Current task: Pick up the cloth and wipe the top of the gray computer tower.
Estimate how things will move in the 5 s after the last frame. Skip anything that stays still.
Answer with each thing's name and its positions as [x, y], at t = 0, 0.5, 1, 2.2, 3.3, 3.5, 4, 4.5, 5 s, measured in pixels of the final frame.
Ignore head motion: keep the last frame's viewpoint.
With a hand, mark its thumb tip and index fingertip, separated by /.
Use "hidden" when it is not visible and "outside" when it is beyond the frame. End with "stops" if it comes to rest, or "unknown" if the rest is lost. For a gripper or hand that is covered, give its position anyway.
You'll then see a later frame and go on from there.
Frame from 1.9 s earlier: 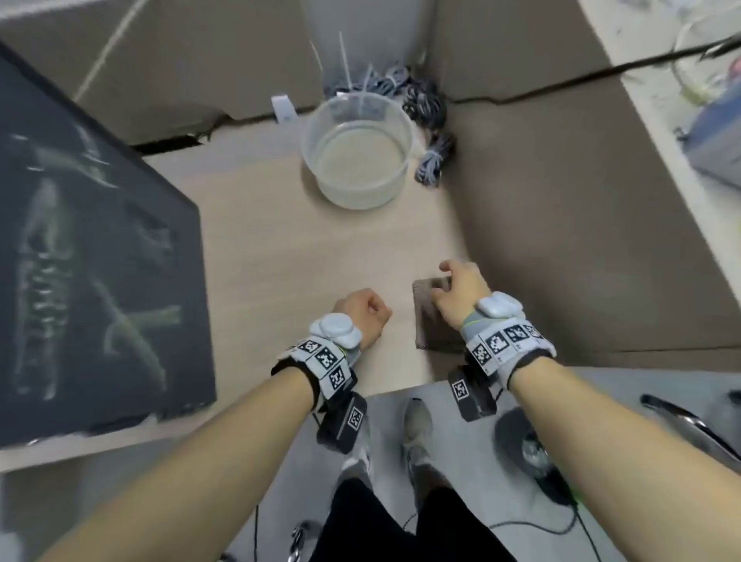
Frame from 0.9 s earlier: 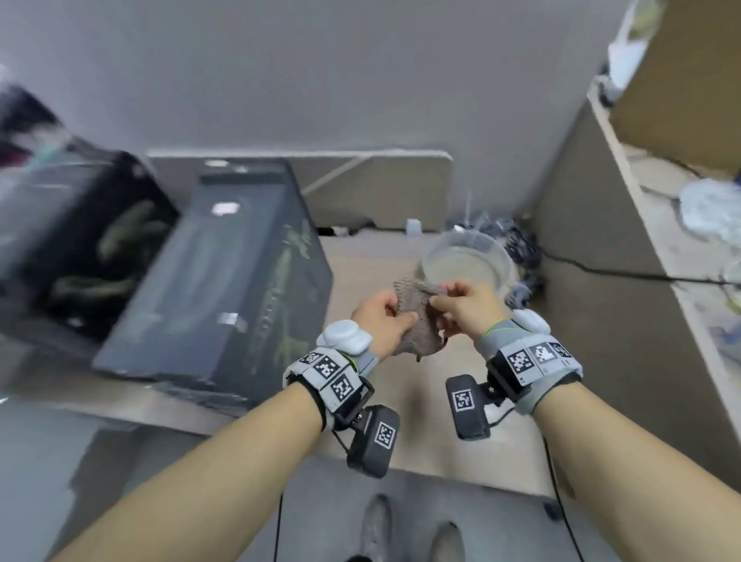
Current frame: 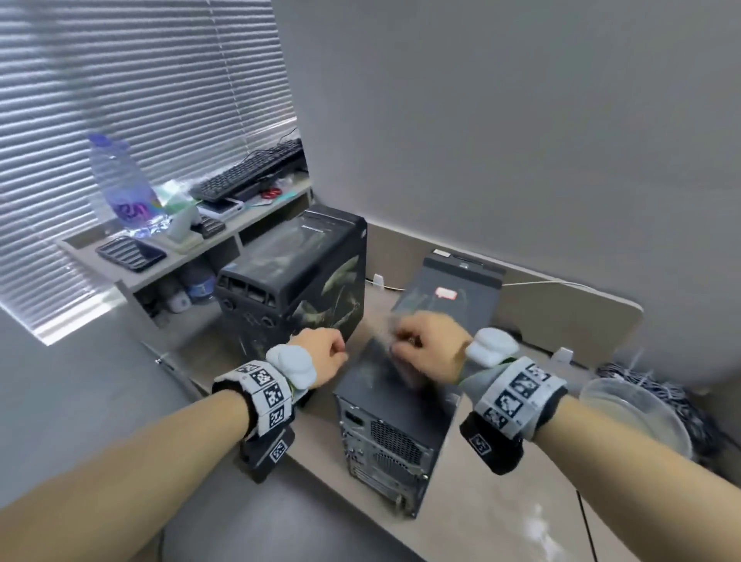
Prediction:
brown mesh cloth: [397, 345] [360, 369] [367, 360] [422, 303] [421, 364] [408, 381] [380, 373] [358, 369] [429, 341]
left hand: [345, 356]/[344, 355] [319, 385]/[328, 393] [335, 377]/[340, 382] [336, 376]/[361, 350] [333, 381]/[360, 350] [334, 379]/[362, 349] [339, 371]/[346, 377] [321, 401]/[337, 401] [378, 361]/[376, 345]
right hand: [396, 347]/[395, 348] [382, 405]/[352, 384] [390, 387]/[355, 368] [438, 314]/[413, 299] [434, 391]/[409, 372] [419, 413]/[399, 392] [391, 403]/[367, 378] [373, 410]/[345, 389] [442, 363]/[422, 341]

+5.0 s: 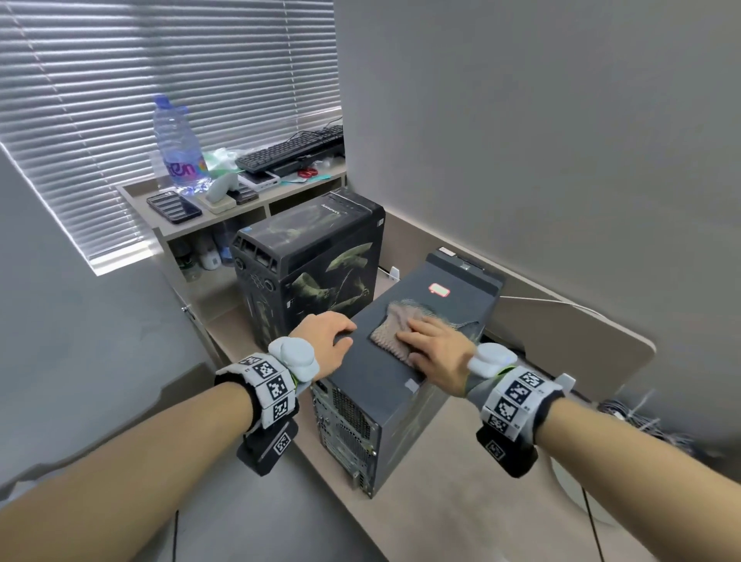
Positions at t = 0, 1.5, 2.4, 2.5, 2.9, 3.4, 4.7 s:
brown mesh cloth: [401, 328] [457, 257] [430, 257] [433, 257] [437, 256] [462, 268] [463, 284]
left hand: [349, 337]/[353, 324] [369, 298]/[380, 301] [369, 300]/[381, 307] [369, 299]/[381, 306] [370, 299]/[380, 308] [372, 301]/[381, 308] [369, 305]/[379, 308]
right hand: [411, 352]/[398, 329] [473, 272]/[467, 259] [457, 270]/[432, 248] [459, 277]/[435, 253] [459, 276]/[442, 252] [485, 298]/[466, 267] [490, 294]/[465, 285]

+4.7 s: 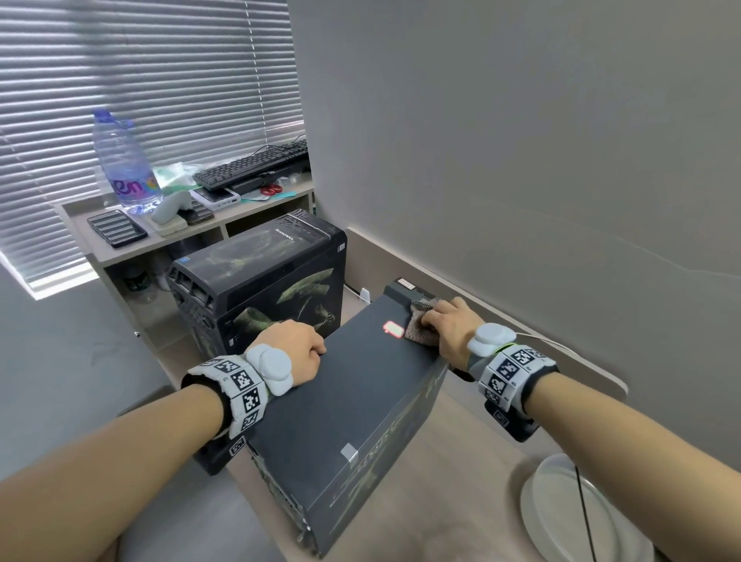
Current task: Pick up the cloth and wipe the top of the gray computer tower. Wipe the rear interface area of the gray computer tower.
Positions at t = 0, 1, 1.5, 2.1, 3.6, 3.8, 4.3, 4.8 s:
brown mesh cloth: [421, 323] [372, 337] [292, 393] [248, 421] [260, 468] [230, 435] [228, 427] [238, 440]
left hand: [312, 350]/[327, 352] [256, 365]/[282, 366] [218, 406]/[252, 398] [251, 458]/[251, 397] [260, 471]/[240, 467] [230, 443]/[211, 440] [232, 436]/[216, 434] [241, 449]/[223, 448]
right hand: [449, 336]/[424, 324] [391, 362]/[372, 348] [313, 410]/[300, 391] [272, 424]/[250, 393] [302, 453]/[292, 425] stops

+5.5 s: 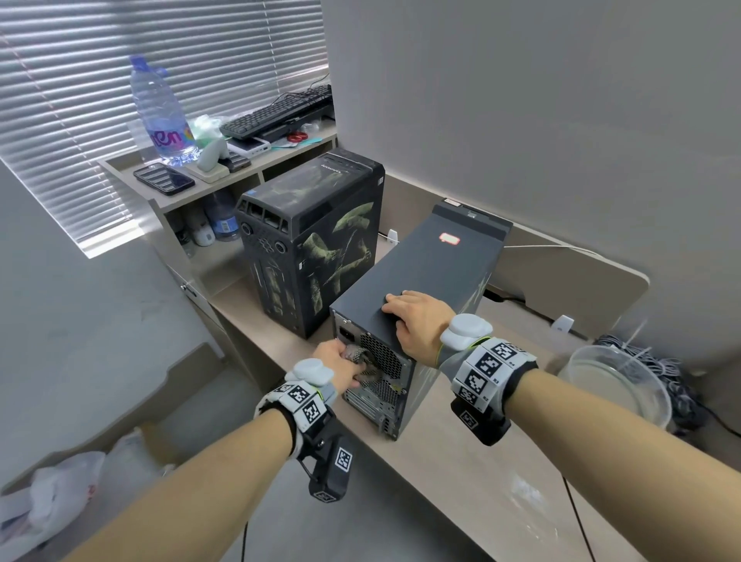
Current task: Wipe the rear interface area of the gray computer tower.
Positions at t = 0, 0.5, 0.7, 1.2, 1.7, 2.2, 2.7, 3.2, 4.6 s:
brown mesh cloth: [361, 362] [366, 352] [337, 328] [396, 369] [399, 392] [367, 363] [347, 347] [375, 360] [363, 382]
left hand: [359, 368]/[351, 359] [363, 358]/[353, 352] [340, 336]/[331, 332] [400, 372]/[383, 371] [404, 396]/[393, 392] [362, 370]/[361, 359] [348, 357]/[345, 348] [376, 367]/[370, 362] [352, 387]/[353, 384]
right hand: [402, 321]/[384, 309] [403, 321]/[385, 311] [403, 320]/[385, 308] [418, 317]/[410, 301] stops

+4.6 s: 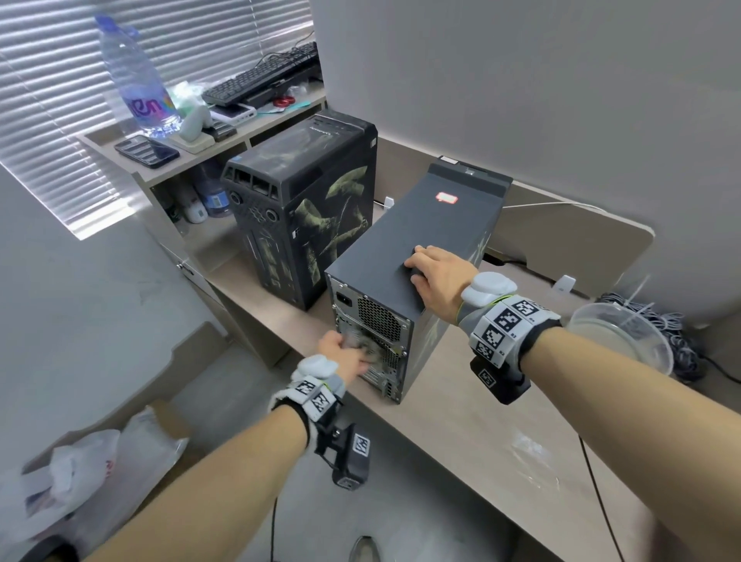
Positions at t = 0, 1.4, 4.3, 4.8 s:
brown mesh cloth: [362, 346] [392, 361] [348, 356] [351, 357]
left hand: [352, 352]/[353, 349] [407, 371]/[384, 370] [358, 370]/[350, 366] [360, 361]/[354, 359]

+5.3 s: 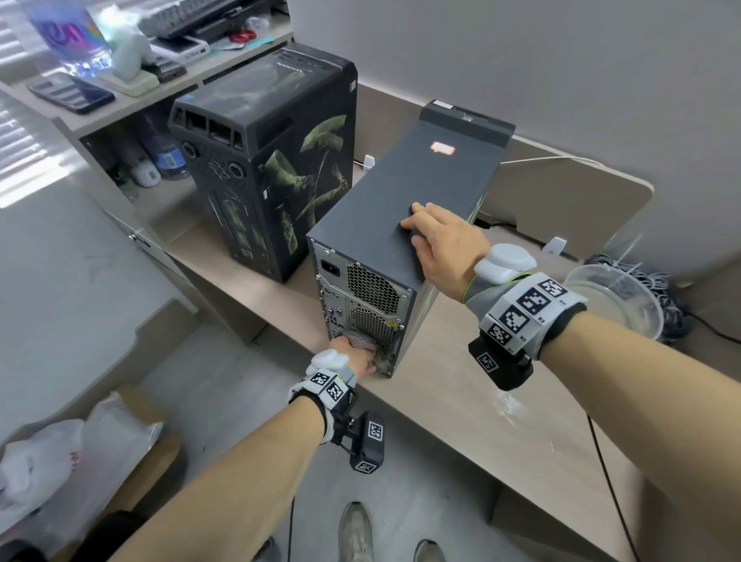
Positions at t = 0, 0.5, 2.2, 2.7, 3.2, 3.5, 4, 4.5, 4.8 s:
brown mesh cloth: [360, 345] [383, 378] [318, 332] [347, 341] [346, 342] [325, 324] [342, 335] [322, 332] [349, 347]
left hand: [372, 355]/[368, 348] [392, 389]/[387, 381] [333, 335]/[322, 334] [354, 342]/[341, 326] [353, 344]/[346, 339] [335, 324]/[327, 318] [349, 329]/[343, 326] [331, 339]/[320, 338] [361, 355]/[353, 351]

